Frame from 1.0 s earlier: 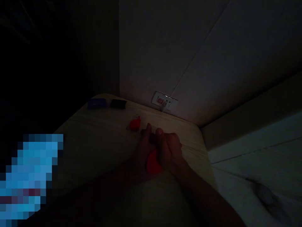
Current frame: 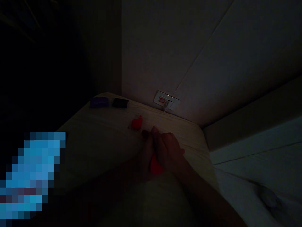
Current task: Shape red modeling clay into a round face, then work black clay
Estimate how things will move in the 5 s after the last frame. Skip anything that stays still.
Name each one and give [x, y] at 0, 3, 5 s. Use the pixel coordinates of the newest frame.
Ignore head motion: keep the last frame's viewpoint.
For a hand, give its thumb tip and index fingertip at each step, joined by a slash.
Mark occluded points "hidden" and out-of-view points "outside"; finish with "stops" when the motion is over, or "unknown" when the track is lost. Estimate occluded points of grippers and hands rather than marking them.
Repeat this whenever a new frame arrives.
right hand: [151, 131]/[152, 151] [129, 165]/[136, 128] [158, 153]/[155, 133]

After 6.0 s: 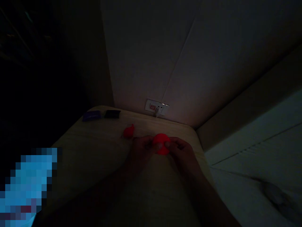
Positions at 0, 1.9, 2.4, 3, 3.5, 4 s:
flattened red clay disc: [161, 144] hidden hidden hidden [148, 170] hidden
right hand: [164, 144]/[166, 142] [151, 149]/[147, 136] [140, 153]/[140, 157] [141, 153]/[140, 158] [151, 149]/[138, 148] [141, 149]/[137, 157]

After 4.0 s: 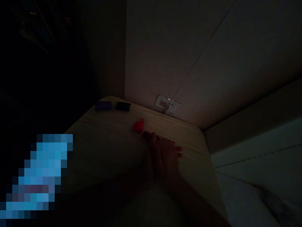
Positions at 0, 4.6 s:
right hand: [154, 144]/[147, 151] [169, 140]/[160, 132]

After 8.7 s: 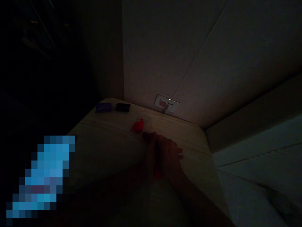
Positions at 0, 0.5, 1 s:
flattened red clay disc: [159, 173] [158, 164] [157, 156]
right hand: [159, 135]/[148, 144] [144, 153]/[145, 130] [184, 141]/[170, 124]

